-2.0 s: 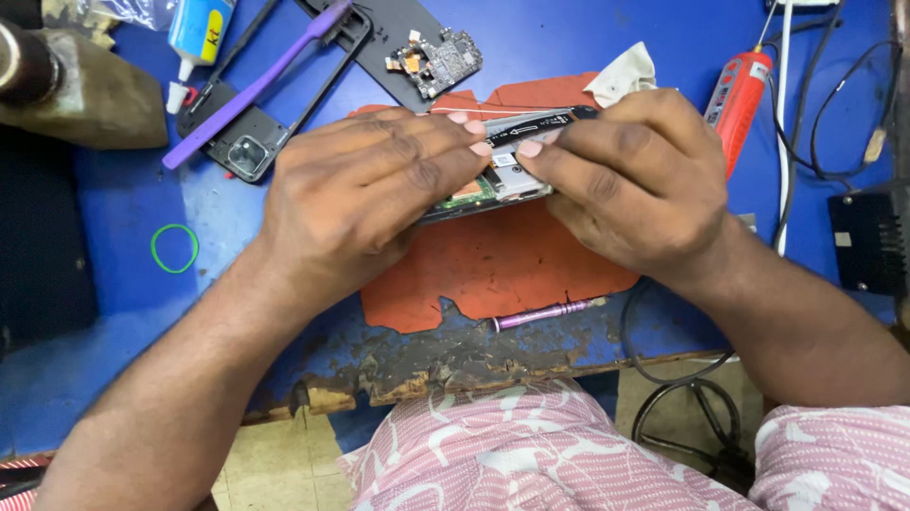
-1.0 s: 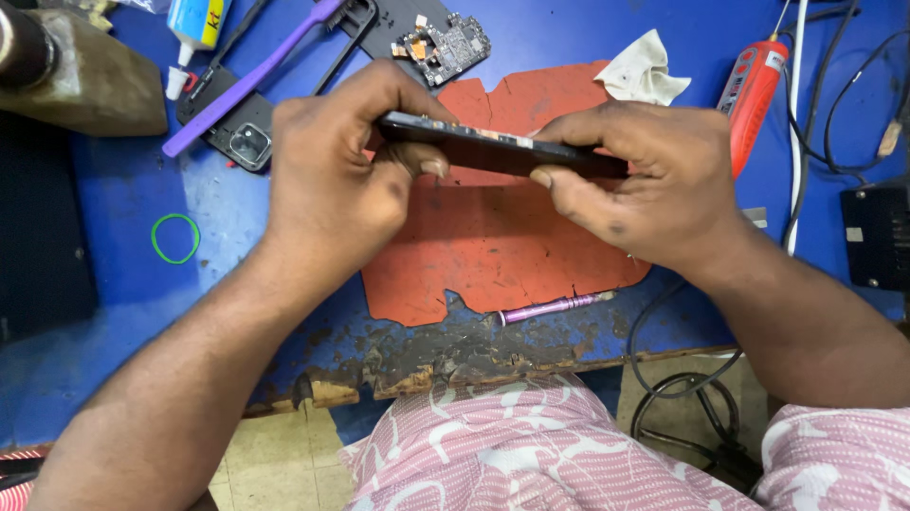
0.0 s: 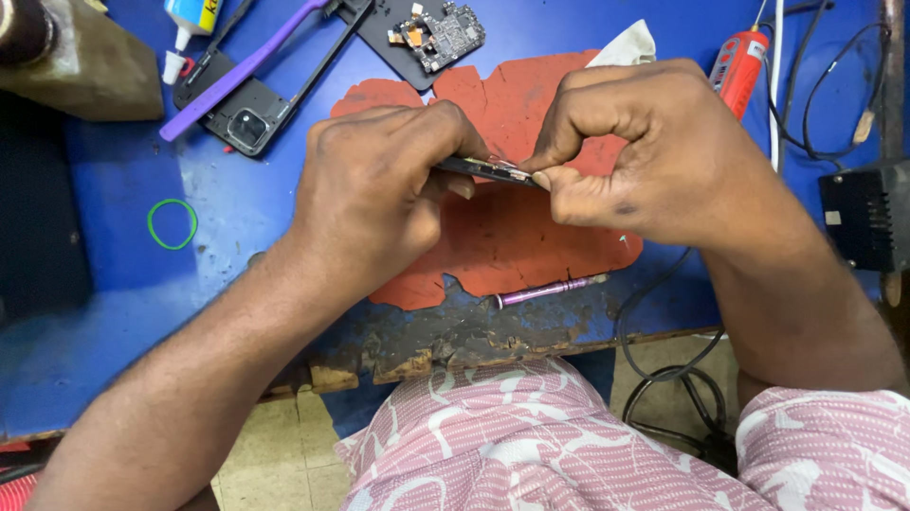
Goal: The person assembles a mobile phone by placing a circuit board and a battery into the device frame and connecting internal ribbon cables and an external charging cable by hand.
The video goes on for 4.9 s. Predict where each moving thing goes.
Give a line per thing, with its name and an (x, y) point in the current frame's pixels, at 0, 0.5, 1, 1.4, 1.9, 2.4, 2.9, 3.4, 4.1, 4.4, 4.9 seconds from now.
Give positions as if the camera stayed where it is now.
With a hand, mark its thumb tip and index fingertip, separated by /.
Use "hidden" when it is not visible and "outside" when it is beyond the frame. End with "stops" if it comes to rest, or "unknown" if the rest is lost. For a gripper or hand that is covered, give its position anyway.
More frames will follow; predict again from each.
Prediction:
opened black smartphone: (483, 169) (482, 170) (485, 170) (484, 169) (484, 171) (482, 172) (483, 170) (483, 169) (482, 165) (484, 169) (528, 176)
left hand: (438, 163)/(456, 154) (435, 166)/(456, 155) (439, 165)/(454, 157) (438, 166)/(453, 155) (435, 169)/(455, 158) (441, 170)/(452, 159) (441, 169)/(449, 157) (446, 168)/(451, 156) (441, 162)/(449, 155) (438, 167)/(449, 164) (452, 168)/(479, 159)
right hand: (561, 191)/(562, 174) (563, 195)/(568, 177) (563, 193)/(564, 176) (563, 195)/(562, 175) (557, 190)/(558, 173) (561, 196)/(559, 179) (561, 193)/(558, 176) (560, 190)/(558, 173) (560, 188)/(561, 170) (564, 183)/(559, 169) (561, 233)/(520, 112)

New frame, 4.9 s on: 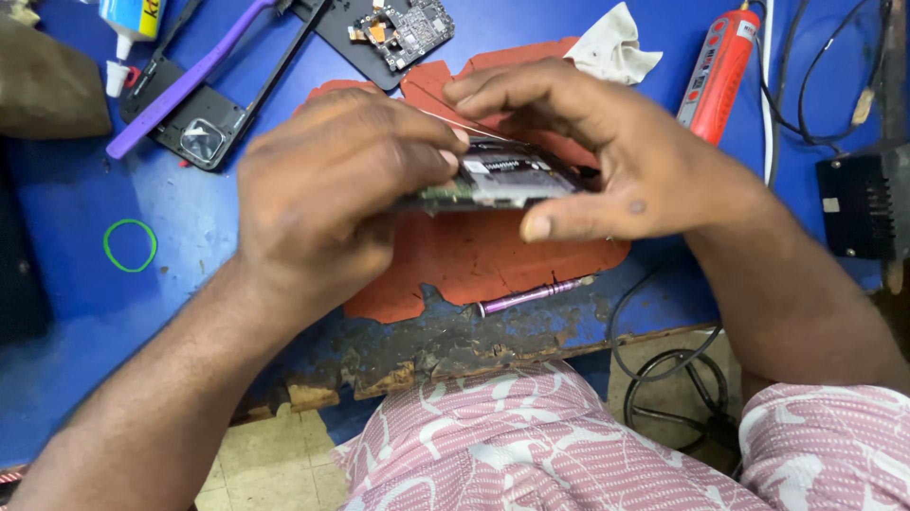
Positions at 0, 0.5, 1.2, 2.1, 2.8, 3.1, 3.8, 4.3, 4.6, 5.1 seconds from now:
opened black smartphone: (491, 177) (482, 108) (486, 159) (492, 162) (494, 158) (493, 161) (484, 165) (482, 163) (479, 151) (459, 131)
green circuit board: (444, 192) (421, 100) (435, 152) (448, 158) (440, 152) (440, 152) (433, 154) (429, 151) (422, 147) (394, 122)
left hand: (409, 173)/(433, 164) (411, 174)/(420, 20) (461, 162)/(462, 98) (471, 167)/(472, 110) (463, 159)/(464, 102) (462, 162)/(463, 102) (456, 161)/(453, 104) (452, 159)/(453, 103) (441, 153)/(441, 98) (413, 123)/(406, 51)
right hand: (531, 235)/(480, 108) (507, 184)/(531, 56) (493, 160)/(504, 124) (502, 146)/(516, 132) (539, 140)/(508, 123) (528, 150)/(501, 127) (510, 161)/(470, 133) (513, 153)/(476, 130) (543, 123)/(516, 100) (489, 221)/(488, 71)

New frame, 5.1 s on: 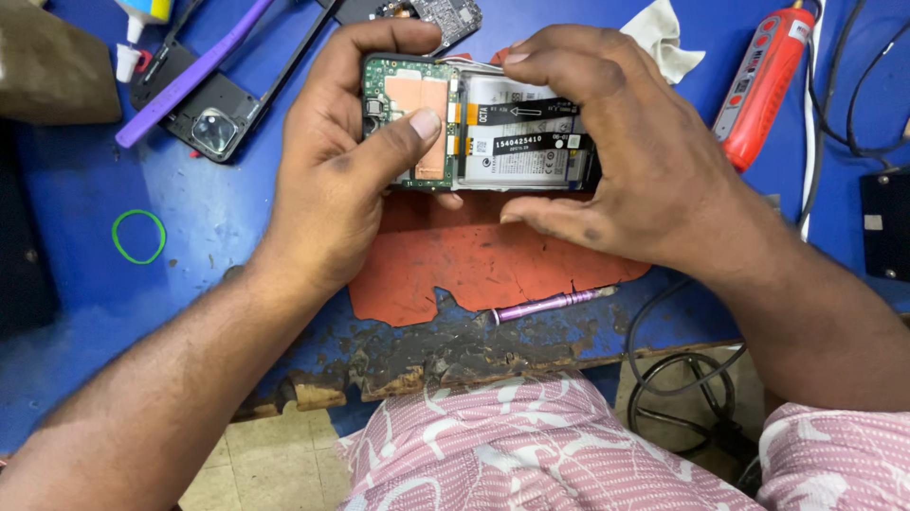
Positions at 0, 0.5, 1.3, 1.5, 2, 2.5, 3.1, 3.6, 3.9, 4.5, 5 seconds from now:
opened black smartphone: (481, 125) (480, 116) (502, 118) (506, 144) (483, 125) (459, 120) (457, 122) (465, 127) (454, 108) (433, 87) (395, 69)
green circuit board: (412, 114) (408, 107) (435, 113) (445, 135) hidden hidden hidden hidden hidden hidden hidden
black charging cable: (631, 321) (631, 321) (631, 321) (631, 321) (631, 321) (631, 321) (631, 321) (631, 321) (636, 302) (639, 290) (637, 282)
left hand: (432, 115)/(427, 38) (431, 118)/(419, 31) (421, 135)/(438, 71) (472, 166)/(457, 121) (398, 123)/(400, 107) (399, 115)/(385, 91) (420, 107)/(391, 88) (438, 124)/(403, 97) (415, 111)/(381, 71) (390, 83)/outside (316, 31)/outside
right hand: (507, 220)/(515, 62) (514, 199)/(551, 12) (554, 186)/(554, 89) (574, 187)/(546, 118) (550, 189)/(529, 119) (549, 149)/(545, 117) (541, 152)/(536, 129) (550, 143)/(540, 113) (582, 153)/(565, 102) (584, 129)/(591, 123) (652, 71)/(613, 59)

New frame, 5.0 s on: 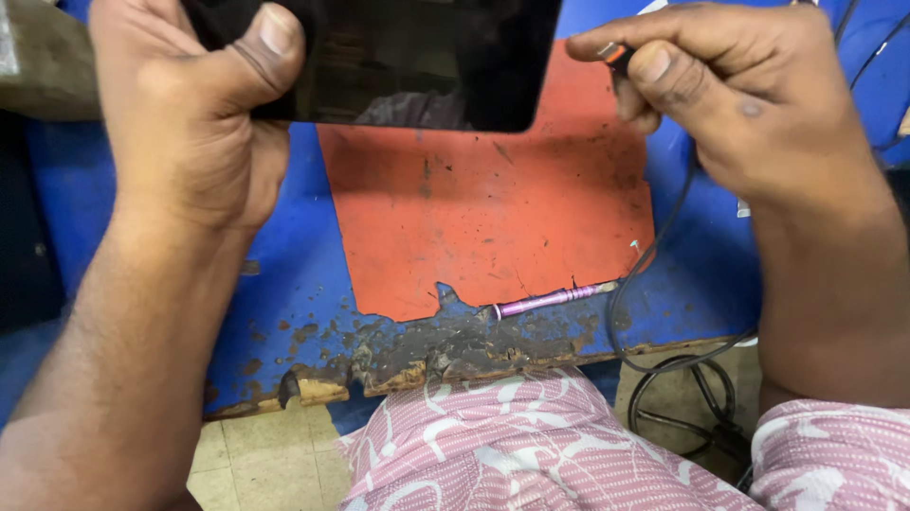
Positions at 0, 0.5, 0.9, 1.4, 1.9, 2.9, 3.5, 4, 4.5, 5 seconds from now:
opened black smartphone: (381, 60) (393, 73) (391, 72) (395, 75) (415, 80) (421, 89) (425, 92) (442, 98) (465, 91) (477, 100)
black charging cable: (628, 277) (624, 270) (625, 271) (625, 270) (626, 303) stops
pink metal screwdriver: (552, 298) (552, 298) (552, 298) (552, 298) (552, 298) (681, 84) (711, 108) (706, 104) (700, 97) (688, 87)
white cloth scrap: (653, 7) (653, 7) (653, 7) (653, 7) (653, 7) (636, 39) (687, 67) (702, 45) stops
red electric rotary tool: (765, 56) (765, 56) (765, 56) (765, 56) (765, 56) (765, 56) (749, 134) (766, 77) stops
left hand: (299, 19)/outside (316, 29)/outside (321, 29)/outside (338, 45)/outside (351, 43)/outside (369, 58)/outside (373, 62)/outside (399, 74)/(369, 25) (388, 61)/(382, 36) (411, 85)/(404, 47)
right hand: (641, 63)/(602, 51) (583, 111)/(593, 72) (592, 110)/(596, 81) (575, 110)/(586, 84) (607, 152)/(632, 93) (699, 48)/(715, 31) (702, 63)/(711, 34) (566, 134)/(551, 60) (558, 150)/(540, 110) (561, 163)/(526, 125)

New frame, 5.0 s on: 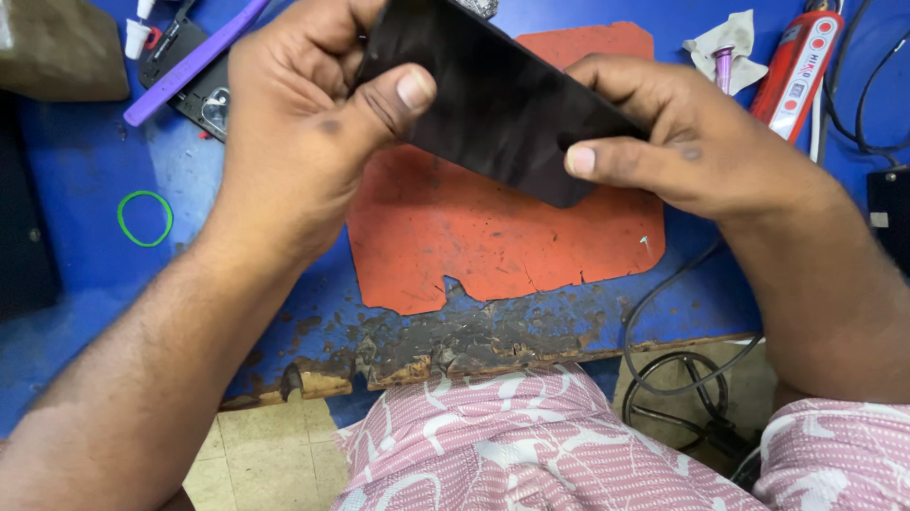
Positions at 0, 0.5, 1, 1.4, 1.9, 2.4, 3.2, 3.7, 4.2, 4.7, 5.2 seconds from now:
opened black smartphone: (495, 102) (496, 164) (496, 110) (498, 113) (500, 124) (520, 114) (552, 148) (602, 164) (525, 194) (511, 193) (519, 189)
green circuit board: hidden (433, 142) (435, 96) (439, 100) (445, 114) (466, 69) (476, 109) (509, 146) (451, 136) stops
left hand: (431, 87)/(425, 49) (417, 144)/(445, 119) (448, 117)/(444, 22) (460, 119)/(455, 28) (461, 130)/(463, 47) (431, 86)/(468, 56) (425, 82)/(483, 57) (490, 178)/(496, 119) (492, 158)/(480, 152) (485, 166)/(468, 158) (480, 159)/(468, 150)
right hand: (575, 166)/(541, 128) (548, 262)/(524, 141) (547, 182)/(527, 107) (539, 193)/(520, 115) (527, 186)/(470, 145) (586, 173)/(544, 104) (624, 138)/(603, 137) (644, 131)/(632, 166) (598, 135)/(577, 166) (597, 142)/(559, 134) (628, 98)/(578, 70)

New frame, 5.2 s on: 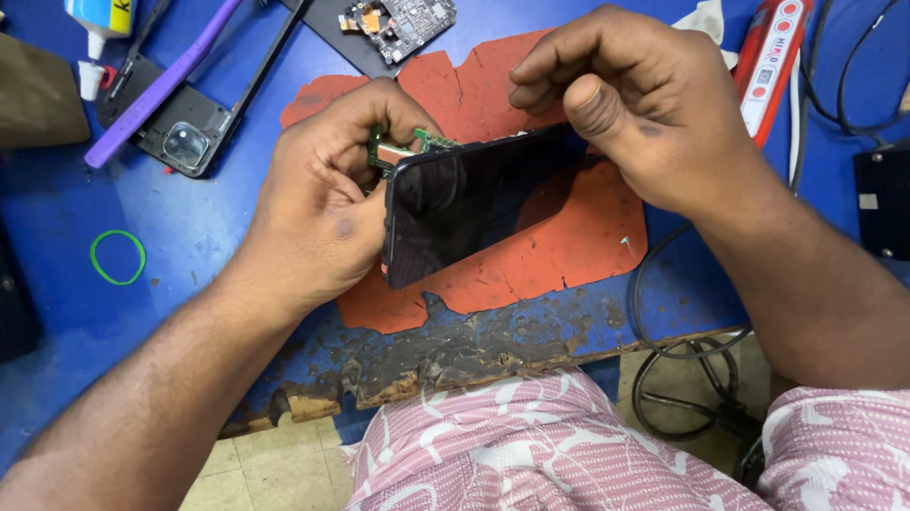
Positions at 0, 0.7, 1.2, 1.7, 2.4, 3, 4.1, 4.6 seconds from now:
left hand: (440, 171)/(427, 162) (439, 176)/(422, 163) (424, 162)/(408, 154) (428, 165)/(409, 162) (438, 166)/(433, 132) (447, 173)/(428, 162) (450, 175)/(428, 168) (446, 180)/(432, 172)
right hand: (578, 102)/(534, 71) (570, 110)/(533, 75) (561, 119)/(529, 78) (537, 147)/(513, 105) (534, 156)/(528, 144) (534, 158)/(530, 145) stops

